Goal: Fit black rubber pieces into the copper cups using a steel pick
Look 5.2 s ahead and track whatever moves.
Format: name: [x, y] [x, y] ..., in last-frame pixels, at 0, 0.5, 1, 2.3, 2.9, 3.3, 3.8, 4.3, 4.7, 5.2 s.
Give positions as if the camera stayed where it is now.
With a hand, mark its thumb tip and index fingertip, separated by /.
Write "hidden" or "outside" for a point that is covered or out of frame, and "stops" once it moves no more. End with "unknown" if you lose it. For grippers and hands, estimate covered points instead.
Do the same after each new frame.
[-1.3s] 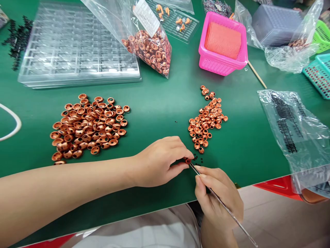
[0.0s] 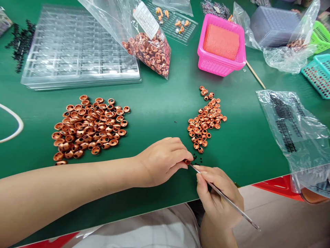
steel tweezer-like pick: [225, 197] [225, 193] [226, 191] [229, 191] [226, 193] [225, 195] [227, 192] [227, 192] [225, 193] [244, 237]
small copper cup: [187, 162] [187, 161] [186, 167] [188, 164] [187, 165] [187, 165] [188, 164] [188, 165] [187, 165] [190, 176]
left hand: [187, 162]/[192, 163] [187, 162]/[190, 164] [186, 165]/[188, 169] [189, 166]/[193, 165] [188, 164]/[191, 167] [188, 165]/[190, 167] [188, 165]/[193, 167] [188, 165]/[192, 167] [188, 165]/[190, 169] [192, 182]/[195, 182]
right hand: [199, 177]/[201, 176] [200, 175]/[202, 174] [200, 176]/[201, 175] [202, 177]/[206, 175] [200, 176]/[201, 176] [199, 177]/[200, 177] [201, 177]/[204, 176] [201, 177]/[203, 176] [200, 178]/[202, 177] [222, 202]/[211, 193]

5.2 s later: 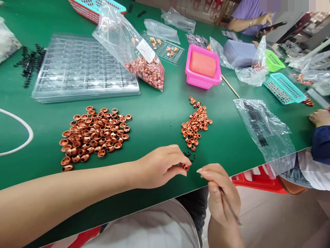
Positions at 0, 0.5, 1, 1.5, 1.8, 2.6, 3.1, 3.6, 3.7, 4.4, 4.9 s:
steel tweezer-like pick: [227, 201] [197, 216] [198, 212] [197, 185] [198, 177] [203, 165] [194, 159] [195, 154] [195, 154] [193, 154] [198, 156]
small copper cup: [186, 167] [186, 181] [185, 184] [160, 149] [136, 135] [131, 139] stops
left hand: [188, 170]/[190, 171] [187, 183]/[190, 182] [186, 187]/[187, 186] [160, 153]/[164, 153] [134, 137]/[139, 136] [183, 158]/[187, 154] [186, 154]/[189, 157] [182, 156]/[186, 155] [182, 157]/[187, 157] [185, 154]/[185, 158] [183, 156]/[187, 156]
right hand: [212, 182]/[203, 175] [193, 188]/[184, 183] [191, 190]/[184, 189] [196, 172]/[191, 172] [198, 166]/[195, 166] [199, 165]/[198, 158] [194, 157]/[190, 158] [188, 159]/[189, 154] [188, 156]/[188, 155] [188, 155]/[188, 159] [192, 157]/[191, 159]

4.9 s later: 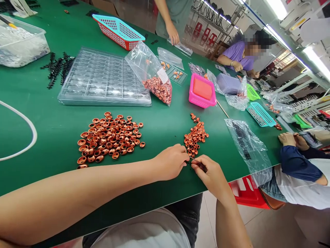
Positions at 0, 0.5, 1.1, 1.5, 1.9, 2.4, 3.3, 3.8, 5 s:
steel tweezer-like pick: [198, 163] [198, 163] [200, 161] [197, 162] [196, 160] [196, 159] [200, 163] [208, 162] [229, 173]
left hand: [185, 163]/[188, 164] [186, 160]/[186, 164] [188, 159]/[188, 162] [185, 164]/[187, 161] [186, 160]/[190, 162] [186, 158]/[190, 161] [185, 160]/[184, 162] [186, 155]/[189, 157] [180, 157]/[183, 155]
right hand: [194, 164]/[192, 166] [194, 164]/[193, 168] [196, 162]/[193, 165] [190, 167]/[191, 161] [189, 163]/[189, 163] [191, 162]/[188, 164] [196, 163]/[194, 165] [203, 161]/[199, 163] [216, 169]/[210, 163]

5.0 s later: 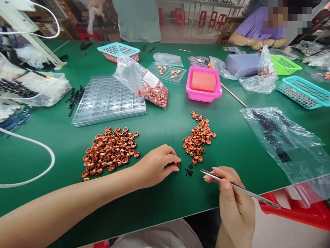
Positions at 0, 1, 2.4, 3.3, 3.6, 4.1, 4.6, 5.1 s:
steel tweezer-like pick: [240, 189] [224, 181] [223, 182] [219, 186] [220, 187] [216, 190] [215, 194] [214, 197]
small copper cup: [176, 164] [175, 165] [176, 168] [183, 165] [184, 166] [184, 169] stops
left hand: [177, 166]/[182, 162] [175, 168]/[175, 167] [175, 170]/[177, 169] [182, 168]/[187, 166] [183, 169]/[187, 167] [185, 172]/[188, 169] stops
right hand: [222, 182]/[213, 172] [211, 176]/[207, 170] [208, 178]/[208, 172] [204, 182]/[202, 176] [205, 182]/[204, 178] [201, 183]/[198, 177] [199, 185]/[196, 177] [198, 186]/[195, 179]

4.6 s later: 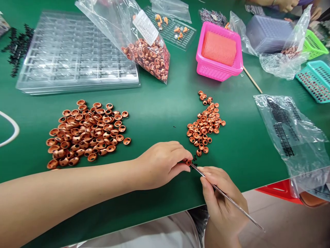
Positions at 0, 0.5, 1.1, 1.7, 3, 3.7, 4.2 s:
steel tweezer-like pick: [227, 197] [226, 201] [228, 201] [225, 200] [239, 195] [233, 196] [231, 196]
right hand: [204, 180]/[205, 176] [203, 182]/[204, 179] [205, 182]/[206, 179] [203, 182]/[203, 179] [216, 183]/[222, 181] [209, 183]/[213, 180] [206, 183]/[208, 180]

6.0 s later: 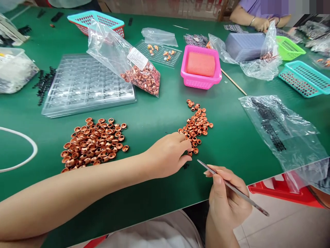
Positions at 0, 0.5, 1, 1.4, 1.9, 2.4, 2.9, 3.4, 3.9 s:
steel tweezer-like pick: [233, 188] [232, 188] [235, 191] [235, 190] [231, 183] [217, 180] [214, 180] [215, 181] [219, 187]
left hand: [188, 157]/[189, 154] [190, 155]/[190, 156] [185, 152]/[185, 154] [192, 154]/[191, 155] [176, 163]/[180, 160] [176, 168]/[174, 164] [171, 164]/[175, 164] stops
right hand: [216, 176]/[218, 173] [215, 176]/[217, 174] [220, 177]/[223, 177] [221, 178]/[224, 178] [215, 174]/[215, 172] [200, 173]/[199, 171] [198, 175]/[197, 171] [198, 175]/[197, 171] [200, 177]/[200, 175]

